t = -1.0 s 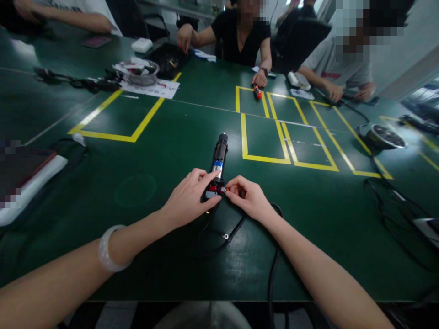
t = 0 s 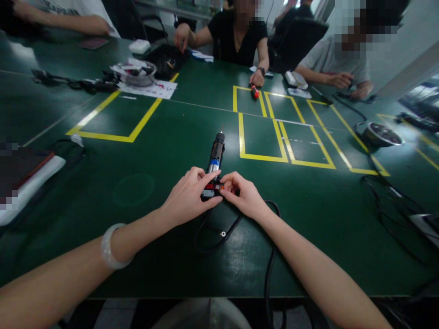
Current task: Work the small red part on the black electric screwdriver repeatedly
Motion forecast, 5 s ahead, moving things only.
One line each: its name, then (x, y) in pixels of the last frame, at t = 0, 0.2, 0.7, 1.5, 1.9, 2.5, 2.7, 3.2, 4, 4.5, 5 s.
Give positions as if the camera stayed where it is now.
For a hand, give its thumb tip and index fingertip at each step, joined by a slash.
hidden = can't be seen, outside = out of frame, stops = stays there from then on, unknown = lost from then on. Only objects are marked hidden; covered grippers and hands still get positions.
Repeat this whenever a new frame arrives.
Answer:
black corded electric screwdriver: (215, 164) (214, 164) (212, 162) (122, 115) (115, 115) (136, 128) (159, 139) (220, 167) stops
small red plug-in part: (224, 187) (219, 187) (213, 186) (133, 129) (129, 128) (146, 141) (168, 155) (191, 167) (234, 190) (232, 190) (229, 190)
left hand: (220, 198)/(218, 173) (220, 194)/(219, 172) (214, 189)/(216, 168) (142, 128)/(129, 120) (141, 132)/(125, 125) (152, 139)/(145, 135) (175, 154)/(170, 144) (231, 187)/(228, 174) (225, 198)/(225, 173) stops
right hand: (222, 192)/(222, 185) (226, 192)/(221, 185) (234, 187)/(229, 178) (248, 174)/(245, 170) (245, 174)/(240, 173) (243, 174)/(238, 174) (234, 181)/(228, 180) (225, 186)/(229, 185) (231, 192)/(233, 188) (228, 192)/(234, 188) (226, 191)/(231, 187)

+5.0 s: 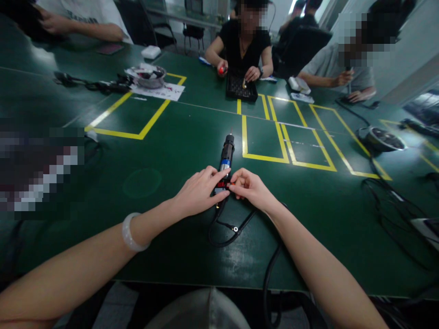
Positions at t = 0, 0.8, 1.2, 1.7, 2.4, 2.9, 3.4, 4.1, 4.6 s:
black corded electric screwdriver: (225, 165) (226, 164) (223, 162) (171, 132) (138, 117) (140, 118) (185, 144) (228, 163) (225, 163)
small red plug-in part: (231, 186) (230, 185) (222, 185) (173, 148) (145, 128) (149, 129) (194, 158) (235, 182) (240, 183)
left hand: (227, 193)/(228, 171) (229, 188)/(229, 168) (221, 186)/(225, 166) (174, 149)/(172, 134) (147, 128)/(138, 120) (156, 130)/(149, 124) (199, 160)/(196, 152) (233, 188)/(234, 175) (227, 198)/(232, 170)
right hand: (228, 186)/(234, 183) (228, 185)/(234, 184) (234, 178)/(236, 182) (246, 169)/(246, 173) (244, 170)/(245, 174) (243, 170)/(243, 175) (236, 176)/(235, 180) (234, 184)/(236, 180) (239, 183)/(239, 180)

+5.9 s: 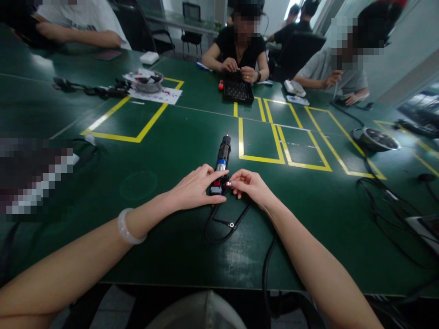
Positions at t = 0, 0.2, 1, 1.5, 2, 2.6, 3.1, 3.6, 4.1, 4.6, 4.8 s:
black corded electric screwdriver: (222, 164) (222, 165) (221, 164) (216, 160) (167, 134) (135, 121) (140, 123) (190, 149) (221, 163) stops
small red plug-in part: (232, 185) (230, 185) (227, 185) (216, 182) (170, 148) (139, 132) (144, 135) (196, 164) (230, 183) stops
left hand: (224, 199)/(228, 172) (225, 199)/(228, 172) (228, 190)/(229, 170) (218, 184)/(220, 165) (173, 150)/(171, 136) (147, 130)/(138, 121) (150, 137)/(144, 129) (199, 167)/(200, 156) (228, 188)/(230, 173) (226, 194)/(224, 169) (226, 194)/(225, 169)
right hand: (229, 184)/(232, 182) (227, 184)/(231, 183) (225, 184)/(230, 184) (233, 176)/(233, 177) (240, 171)/(239, 173) (237, 172)/(237, 175) (236, 173)/(236, 176) (226, 181)/(224, 182) (225, 184)/(230, 184) (231, 186)/(233, 179) (229, 187)/(231, 182)

